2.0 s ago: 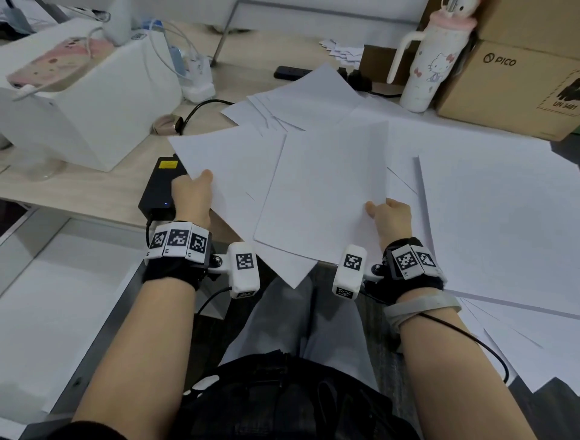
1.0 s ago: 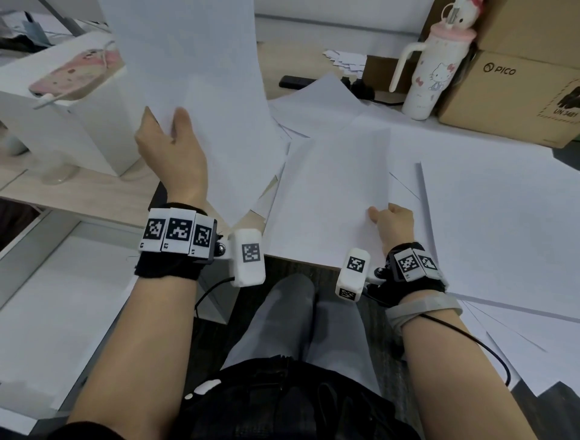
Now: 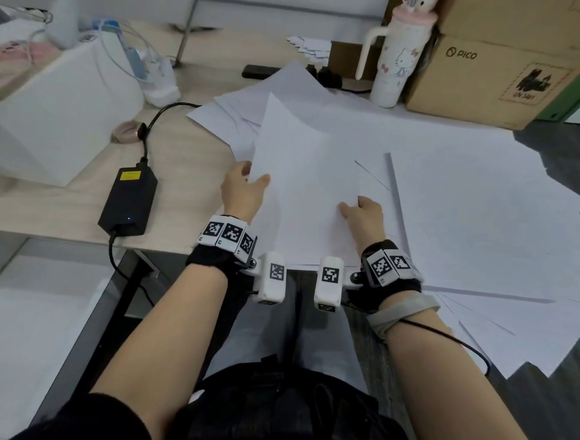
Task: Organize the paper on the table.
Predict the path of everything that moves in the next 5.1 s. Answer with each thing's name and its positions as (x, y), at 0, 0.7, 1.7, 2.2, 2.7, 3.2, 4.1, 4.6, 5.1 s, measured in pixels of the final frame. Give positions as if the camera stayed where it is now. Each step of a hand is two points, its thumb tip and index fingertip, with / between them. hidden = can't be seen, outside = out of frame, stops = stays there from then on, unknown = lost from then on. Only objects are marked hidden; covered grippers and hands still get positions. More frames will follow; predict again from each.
stack of white paper: (308, 195) (317, 194) (306, 196) (305, 197) (304, 198) (305, 200) (302, 195) (303, 153) (324, 111)
white paper sheet: hidden (248, 194) (224, 182) (212, 191) (171, 106) (168, 82) (298, 187) hidden hidden
left hand: (266, 174)/(255, 168) (243, 200)/(235, 190) (227, 210)/(227, 204) (229, 213)/(226, 205) (150, 150)/(154, 143) (137, 121)/(137, 121) (262, 187)/(254, 188) (245, 159)/(247, 163) (268, 148)/(260, 137)
right hand: (338, 206)/(346, 212) (361, 214)/(362, 213) (353, 212)/(361, 215) (354, 212)/(359, 215) (351, 212)/(352, 214) (349, 211)/(349, 215) (344, 205)/(349, 212) (355, 179)/(353, 171) (361, 168)/(365, 158)

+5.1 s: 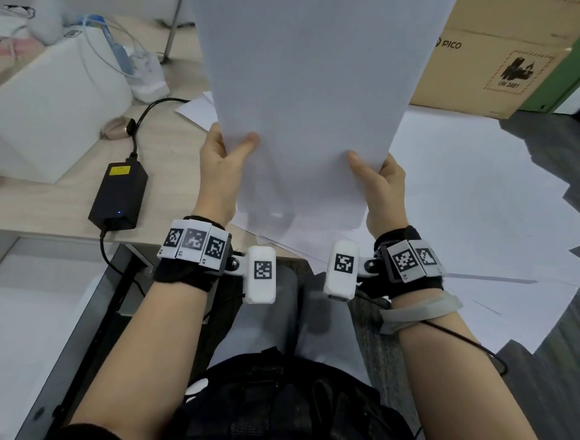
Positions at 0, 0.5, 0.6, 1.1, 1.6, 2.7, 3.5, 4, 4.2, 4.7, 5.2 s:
stack of white paper: (308, 100) (314, 101) (311, 99) (302, 135) (301, 146) (294, 156) (305, 204) (295, 162) (295, 159) (286, 144) (282, 143)
white paper sheet: hidden hidden hidden (236, 147) (240, 142) (195, 136) (250, 80) (292, 149) (294, 155) hidden hidden
white paper sheet: hidden hidden hidden hidden hidden hidden hidden (208, 111) (208, 111) (208, 111) (215, 90)
left hand: (255, 138)/(246, 127) (259, 138)/(255, 134) (251, 134)/(252, 140) (234, 160)/(223, 151) (238, 148)/(236, 162) (172, 138)/(167, 133) (207, 86)/(211, 83) (254, 140)/(258, 141) (259, 143)/(258, 143) (228, 138)/(222, 141) (224, 120)/(221, 133)
right hand: (347, 155)/(351, 146) (338, 169)/(345, 157) (337, 165)/(344, 151) (331, 160)/(333, 162) (336, 167)/(342, 168) (328, 172)/(331, 177) (331, 167)/(337, 174) (331, 160)/(335, 170) (328, 169)/(329, 174) (325, 151)/(332, 155) (320, 150)/(323, 159)

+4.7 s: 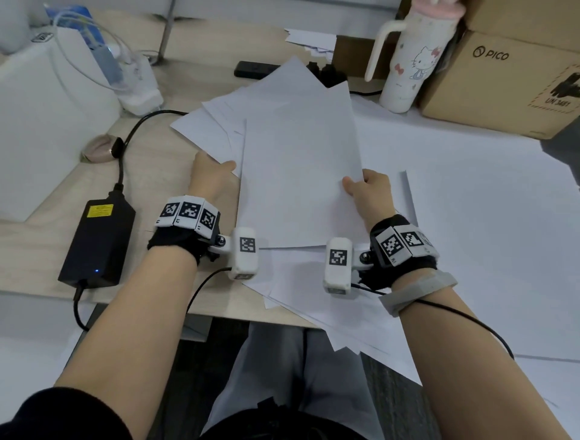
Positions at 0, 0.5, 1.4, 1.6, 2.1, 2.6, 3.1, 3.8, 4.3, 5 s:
stack of white paper: (299, 172) (292, 167) (294, 165) (297, 167) (292, 174) (295, 169) (294, 161) (332, 128) (343, 139) (388, 158)
white paper sheet: (207, 136) (215, 110) (185, 71) (210, 62) (276, 155) (293, 161) hidden hidden hidden hidden
left hand: (230, 163)/(224, 167) (227, 140)/(223, 157) (183, 90)/(186, 76) (199, 61)/(204, 44) (231, 154)/(228, 138) (251, 172)/(249, 158) (246, 176)/(239, 171) (248, 165)/(246, 131) (272, 184)/(263, 167) (309, 200)/(313, 194)
right hand: (344, 182)/(353, 188) (337, 177)/(339, 187) (336, 177)/(341, 186) (336, 177)/(339, 184) (344, 178)/(352, 179) (345, 177)/(347, 181) (344, 182)/(339, 175) (392, 187)/(395, 171) (378, 210)/(389, 192) (427, 234)/(437, 234)

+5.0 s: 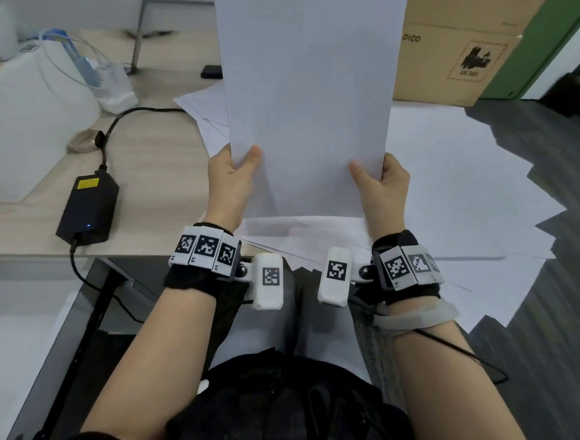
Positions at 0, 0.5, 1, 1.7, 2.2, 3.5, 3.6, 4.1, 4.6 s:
stack of white paper: (308, 104) (403, 134) (426, 181) (428, 198) (429, 195) (353, 187) (332, 188) (223, 177) (199, 197)
left hand: (256, 145)/(258, 140) (354, 164)/(360, 167) (381, 197)/(384, 200) (387, 203)/(374, 199) (393, 190)/(368, 184) (323, 172)/(323, 147) (296, 172)/(293, 148) (176, 182)/(165, 157) (150, 207)/(152, 195)
right hand: (350, 164)/(356, 161) (466, 200)/(471, 197) (496, 225)/(494, 219) (501, 239)/(507, 230) (488, 246)/(499, 229) (397, 193)/(409, 193) (376, 189)/(388, 185) (259, 176)/(280, 161) (245, 204)/(260, 189)

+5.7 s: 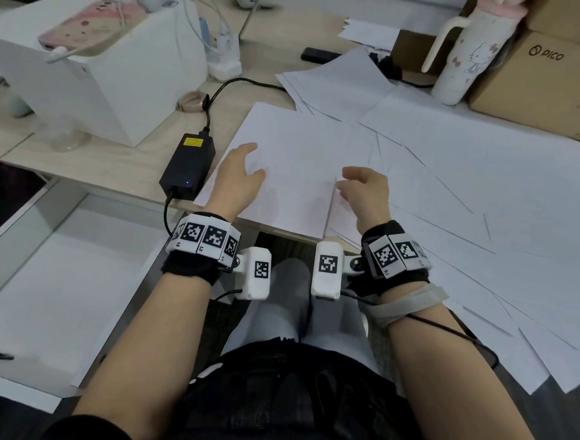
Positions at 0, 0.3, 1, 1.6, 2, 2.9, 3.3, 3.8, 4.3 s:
few loose white paper sheets: hidden hidden (430, 196) (427, 186) (417, 184) (438, 190) (442, 175) (430, 141) (415, 120)
left hand: (261, 168)/(255, 143) (324, 174)/(329, 155) (397, 199)/(384, 182) (410, 185)/(405, 189) (396, 183)/(399, 182) (405, 193)/(407, 193) (419, 191)/(433, 205) (415, 157)/(418, 144) (412, 143)/(416, 131)
right hand: (337, 187)/(339, 172) (398, 191)/(390, 177) (463, 228)/(488, 207) (449, 206)/(475, 198) (450, 188)/(467, 187) (500, 186)/(510, 201) (429, 201)/(431, 198) (471, 206)/(477, 210) (453, 231)/(448, 199)

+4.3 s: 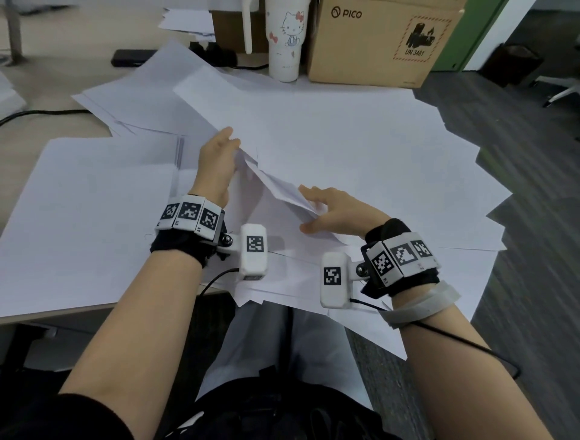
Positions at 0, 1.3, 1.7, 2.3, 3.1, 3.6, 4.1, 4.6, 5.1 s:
few loose white paper sheets: (231, 118) (158, 92) (243, 88) (286, 156) (299, 164) (292, 140) (244, 109) (247, 76) (279, 82)
white paper sheet: hidden hidden hidden hidden hidden hidden (377, 150) (377, 150) (400, 151)
left hand: (238, 144)/(240, 129) (207, 131)/(216, 127) (208, 83)/(214, 83) (237, 173)/(233, 163) (263, 194)/(269, 190) (234, 177)/(239, 160) (199, 158)/(205, 146) (221, 132)/(223, 118) (252, 138)/(256, 128)
right hand: (304, 226)/(295, 191) (303, 232)/(286, 201) (306, 236)/(286, 204) (325, 216)/(324, 173) (311, 217)/(307, 211) (325, 233)/(351, 189) (364, 211)/(357, 188) (373, 181)/(381, 163) (371, 179)/(419, 161)

